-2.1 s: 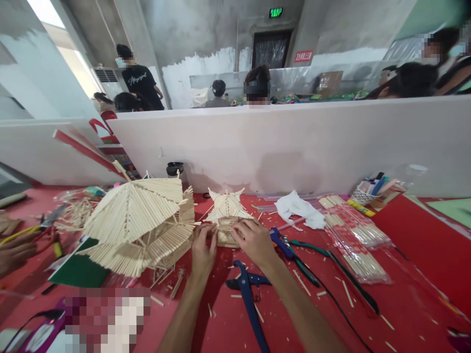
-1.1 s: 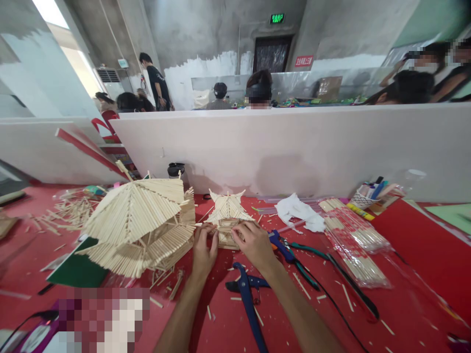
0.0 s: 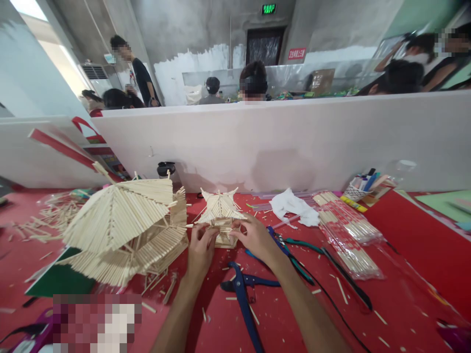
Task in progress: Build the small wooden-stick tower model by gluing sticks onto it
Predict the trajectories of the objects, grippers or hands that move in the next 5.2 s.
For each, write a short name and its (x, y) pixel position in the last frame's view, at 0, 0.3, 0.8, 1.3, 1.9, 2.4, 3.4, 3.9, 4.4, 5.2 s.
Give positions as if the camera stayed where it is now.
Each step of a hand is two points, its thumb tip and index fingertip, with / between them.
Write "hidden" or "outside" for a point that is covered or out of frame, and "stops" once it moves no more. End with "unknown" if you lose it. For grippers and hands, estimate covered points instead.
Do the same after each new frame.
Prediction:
blue hot glue gun: (274, 236) (274, 236) (274, 236) (264, 238) (262, 235) (264, 237) (260, 231) (247, 236) (237, 246) (234, 247)
short wooden stick: (224, 228) (225, 228) (223, 229) (210, 234) hidden hidden hidden hidden hidden hidden
left hand: (214, 234)/(219, 231) (214, 234)/(219, 232) (215, 233)/(219, 229) (207, 243)/(212, 240) (208, 248)/(216, 243) (211, 245)/(217, 242) stops
right hand: (231, 231)/(231, 229) (236, 228)/(232, 228) (235, 228)/(230, 229) (264, 233)/(268, 236) (270, 241)/(276, 242) (272, 240)/(278, 244) (265, 249)/(257, 237) (239, 245)/(238, 245) (232, 252)/(228, 242) (227, 254)/(228, 242)

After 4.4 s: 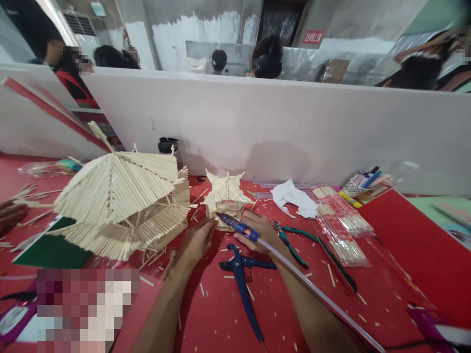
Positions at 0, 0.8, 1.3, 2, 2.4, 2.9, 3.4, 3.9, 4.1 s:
blue hot glue gun: (241, 228) (238, 229) (241, 228) (269, 215) (268, 217) (267, 218) (270, 219) (282, 217) (283, 209)
right hand: (234, 234)/(230, 224) (229, 235)/(229, 225) (236, 232)/(235, 226) (264, 220)/(265, 220) (260, 219)/(261, 223) (258, 221)/(263, 226) (260, 223)/(260, 226) (284, 222)/(272, 233) (275, 220)/(275, 224)

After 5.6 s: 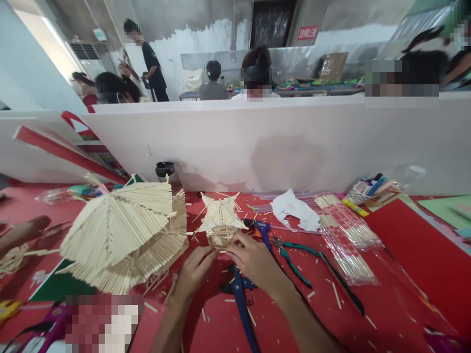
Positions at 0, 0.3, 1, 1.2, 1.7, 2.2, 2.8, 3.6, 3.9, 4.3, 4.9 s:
short wooden stick: (222, 250) (222, 250) (219, 236) (219, 236) (219, 236) (223, 234) (223, 235) (225, 234) (226, 234) (226, 233) (222, 234)
left hand: (210, 259)/(220, 253) (213, 259)/(219, 252) (210, 246)/(208, 238) (210, 246)/(208, 236) (210, 247)/(209, 237) (213, 238)/(208, 235) (213, 236)/(207, 235) (216, 235)/(207, 234) (216, 237)/(208, 236) (216, 236)/(209, 236) (211, 237)/(209, 235)
right hand: (228, 252)/(226, 254) (231, 252)/(227, 255) (234, 241)/(223, 236) (233, 240)/(222, 236) (230, 236)/(223, 234) (236, 237)/(232, 235) (234, 236)/(233, 234) (235, 237)/(231, 233) (236, 237)/(234, 232) (235, 239)/(234, 231) (234, 240)/(227, 234)

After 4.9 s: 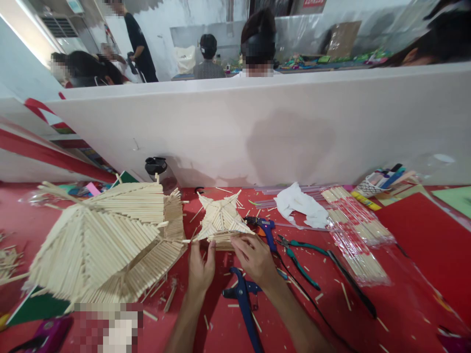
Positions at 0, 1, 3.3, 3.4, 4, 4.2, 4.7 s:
right hand: (236, 244)/(229, 239) (241, 243)/(234, 239) (235, 265)/(239, 267) (234, 266)/(238, 269) (223, 284)/(221, 287) (228, 280)/(222, 280) (229, 280)/(224, 282)

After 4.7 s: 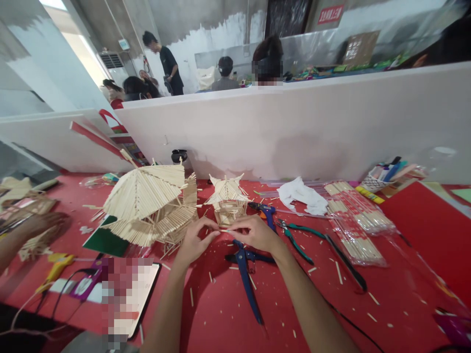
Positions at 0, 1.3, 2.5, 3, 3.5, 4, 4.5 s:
short wooden stick: (223, 230) (226, 234) (222, 231) (226, 230) (227, 230) (225, 223) (232, 215)
left hand: (218, 230)/(217, 230) (225, 238)/(229, 241) (210, 228)/(212, 228) (204, 231)/(205, 231) (208, 231)/(211, 230) (219, 226)/(221, 225) (224, 220)/(231, 217)
right hand: (229, 233)/(226, 236) (232, 235)/(231, 242) (221, 239)/(226, 242) (230, 232)/(225, 237) (232, 232)/(226, 235) (228, 223)/(224, 224) (236, 215)/(234, 218)

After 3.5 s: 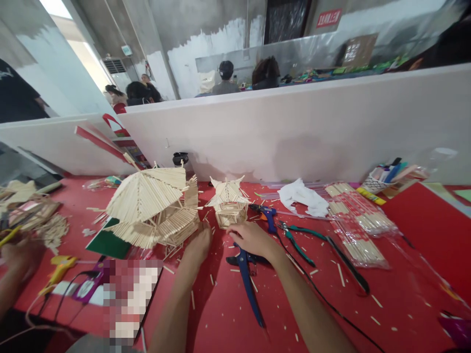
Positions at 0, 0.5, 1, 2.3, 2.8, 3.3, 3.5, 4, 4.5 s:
short wooden stick: (227, 231) (225, 225) (233, 217) (230, 213) (231, 211) (236, 207) (237, 207) (232, 212) (230, 213)
left hand: (209, 233)/(211, 232) (220, 228)/(222, 227) (225, 221)/(232, 219) (220, 216)/(222, 213) (222, 221)/(230, 214) (221, 220)/(232, 213) (222, 219)/(233, 211) (225, 215)/(226, 211) (222, 217)/(225, 213)
right hand: (233, 234)/(227, 236) (229, 225)/(225, 226) (237, 217)/(235, 220) (238, 214)/(233, 213) (238, 213)/(237, 212) (252, 207)/(252, 207) (254, 207)/(251, 209) (240, 217)/(232, 212) (241, 218)/(232, 212)

